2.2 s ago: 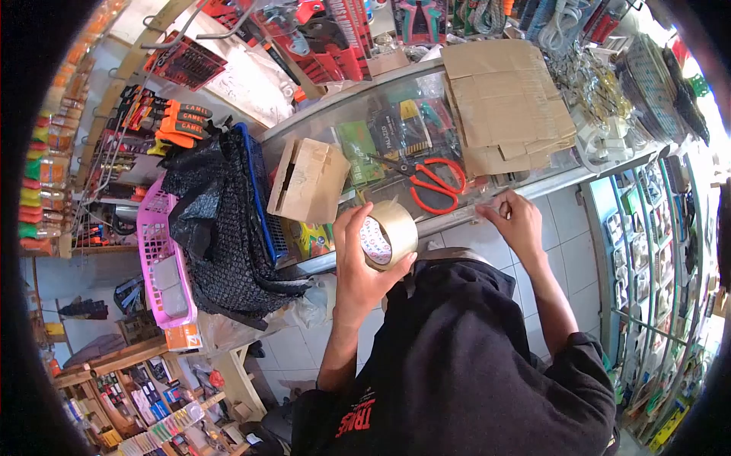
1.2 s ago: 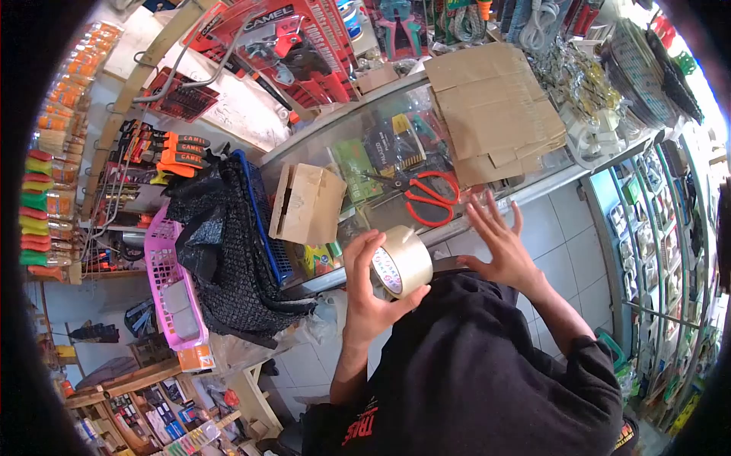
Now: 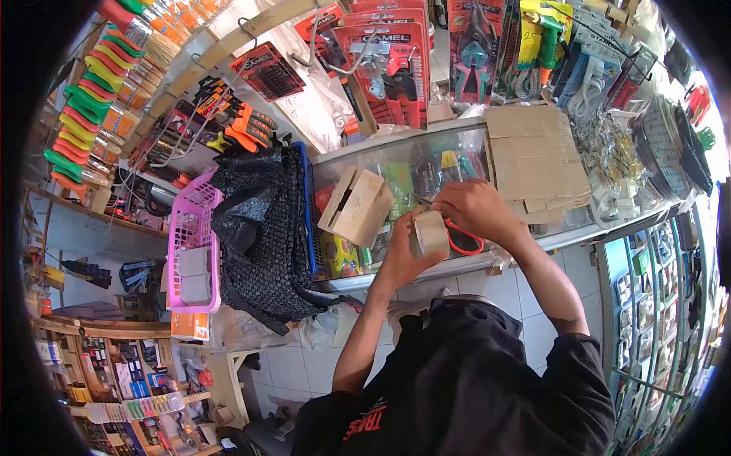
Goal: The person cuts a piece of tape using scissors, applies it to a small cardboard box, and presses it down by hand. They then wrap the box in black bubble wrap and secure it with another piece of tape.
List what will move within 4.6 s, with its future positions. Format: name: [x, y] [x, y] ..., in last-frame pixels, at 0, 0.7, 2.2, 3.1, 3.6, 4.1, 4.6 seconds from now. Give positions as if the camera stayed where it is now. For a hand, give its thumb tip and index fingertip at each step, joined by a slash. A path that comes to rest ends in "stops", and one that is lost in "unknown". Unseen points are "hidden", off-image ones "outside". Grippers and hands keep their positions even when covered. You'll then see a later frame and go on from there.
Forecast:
roll of clear packing tape: [429, 234] [429, 240] [431, 247] [433, 232] [438, 227] [409, 235] [419, 246]
orange-handled scissors: [459, 234] [459, 234] [503, 239] [478, 214] [485, 205] [472, 196] [464, 195]
piece of clear tape: hidden hidden hidden hidden [434, 212] [426, 221] [416, 233]
left hand: [444, 256]/[417, 212] [434, 218]/[430, 213] [420, 229]/[422, 227] [423, 211]/[423, 208] [438, 226]/[402, 200] [426, 256]/[433, 217] [423, 279]/[412, 233]
right hand: [438, 209]/[444, 204] [445, 194]/[446, 187] [497, 259]/[500, 220] [472, 240]/[477, 203] [479, 225]/[489, 192] [469, 196]/[482, 183] [447, 197]/[448, 185]

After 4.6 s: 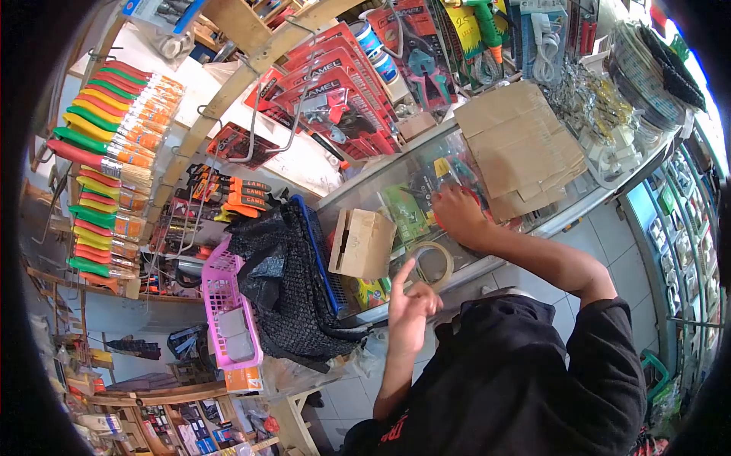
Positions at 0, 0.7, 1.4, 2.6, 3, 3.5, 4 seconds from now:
piece of clear tape: [411, 258] [428, 267] [439, 254] [428, 253] [428, 259] [409, 244] [384, 229]
left hand: [426, 300]/[410, 258] [451, 320]/[421, 262] [369, 269]/[345, 253] [368, 257]/[343, 237] [370, 242]/[353, 222] [381, 243]/[362, 227] [385, 248]/[365, 233]
right hand: [444, 208]/[441, 196] [441, 267]/[436, 245] [444, 249]/[450, 232] [432, 249]/[436, 238] [436, 252]/[439, 240] [419, 240]/[420, 228] [389, 222]/[387, 209]

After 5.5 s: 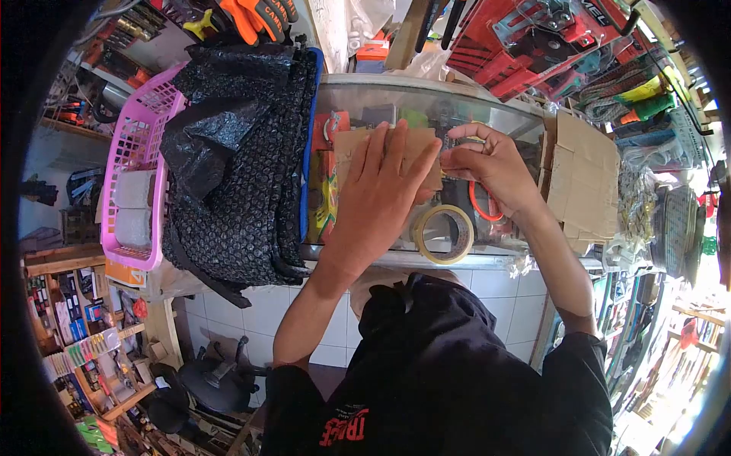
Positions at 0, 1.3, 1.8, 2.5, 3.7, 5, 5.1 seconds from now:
small cardboard box: [388, 162] [392, 160] [390, 157] [389, 159] [457, 237] [507, 323] [498, 325]
left hand: [416, 191]/[434, 144] [425, 192]/[436, 157] [419, 190]/[433, 153] [423, 191]/[436, 144] [455, 312]/[442, 211] [490, 382]/[525, 326] [484, 383]/[521, 332]
right hand: [451, 153]/[450, 135] [457, 169]/[466, 147] [438, 200]/[454, 157] [436, 214]/[448, 164] [456, 299]/[494, 210] [497, 364]/[525, 312] [493, 364]/[514, 324]

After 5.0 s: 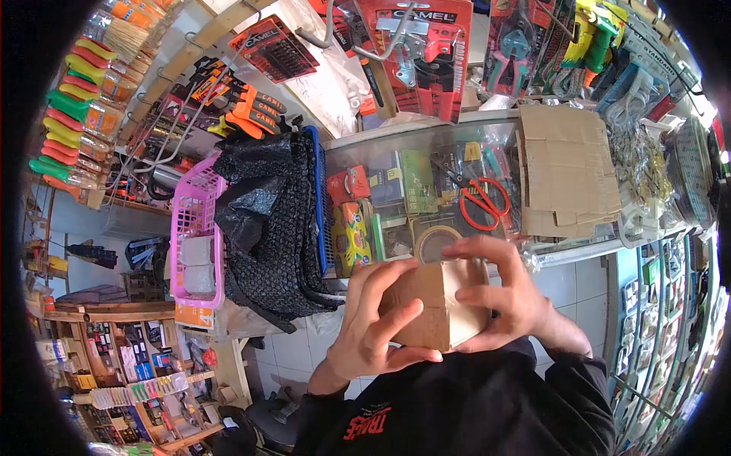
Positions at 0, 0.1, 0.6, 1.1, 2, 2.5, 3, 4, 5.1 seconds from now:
small cardboard box: [437, 304] [439, 310] [446, 325] [448, 341] [443, 356] [442, 356] [444, 347] [451, 326] [461, 331]
left hand: [444, 362]/[428, 300] [446, 366]/[445, 310] [453, 380]/[459, 328] [457, 398]/[465, 348] [453, 421]/[460, 379] [454, 421]/[461, 380] [459, 409]/[469, 358] [465, 395]/[480, 341] [434, 380]/[457, 303]
right hand: [452, 347]/[447, 293] [455, 349]/[448, 306] [466, 364]/[464, 333] [465, 381]/[470, 352] [449, 392]/[462, 376] [454, 395]/[475, 372] [457, 386]/[467, 362] [475, 367]/[488, 335] [472, 262]/[434, 271]

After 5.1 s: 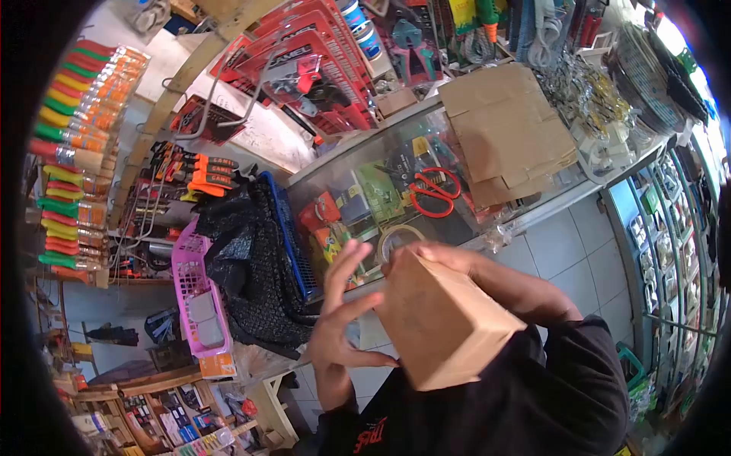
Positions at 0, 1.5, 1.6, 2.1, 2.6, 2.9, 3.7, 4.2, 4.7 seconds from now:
roll of clear packing tape: [400, 242] hidden hidden [402, 246] [404, 241] [408, 242] [422, 253] [428, 253] [430, 256]
orange-handled scissors: [426, 187] [426, 187] [421, 198] [419, 195] [421, 197] [420, 187] [495, 236] [464, 233] [460, 235]
small cardboard box: [443, 319] [331, 238] stops
left hand: [398, 369]/[381, 291] [428, 258]/[426, 235] [429, 248]/[427, 231] [404, 231]/[401, 226] [392, 232]/[388, 222] [400, 234]/[393, 225] [414, 247]/[410, 242] stops
right hand: [415, 250]/[388, 269] [440, 210]/[426, 187] [437, 201]/[423, 178] [425, 192]/[423, 176] [426, 195]/[423, 168] [420, 192]/[421, 168] [494, 263]/[485, 219] [476, 242]/[451, 215] [466, 247]/[450, 219]

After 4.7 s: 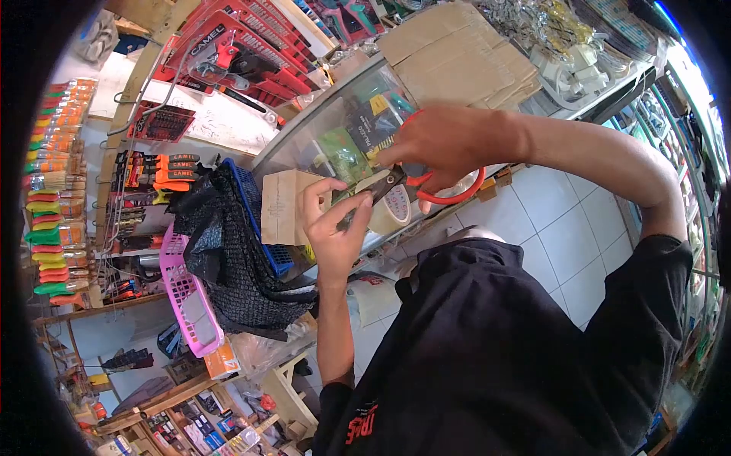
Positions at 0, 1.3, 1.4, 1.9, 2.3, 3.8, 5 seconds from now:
roll of clear packing tape: [388, 206] [357, 196] [358, 202] [359, 209] stops
orange-handled scissors: [413, 177] [411, 164] [402, 178] [386, 170] [411, 163] stops
small cardboard box: [290, 207] [290, 207] [290, 207] [290, 207] [290, 207] [289, 219] [290, 223]
piece of clear tape: hidden hidden hidden [322, 206] [333, 222] [346, 210] [302, 206]
left hand: [367, 203]/[363, 194] [376, 208]/[341, 176] [381, 224]/[360, 186] [319, 258]/[323, 205] [347, 289]/[331, 218] [307, 236]/[282, 200] [312, 237]/[285, 209]
right hand: [423, 188]/[399, 161] [407, 157]/[411, 137] [400, 173]/[404, 154] [401, 176]/[395, 162] [354, 206]/[347, 174] [353, 196]/[351, 176] [305, 201]/[308, 177]

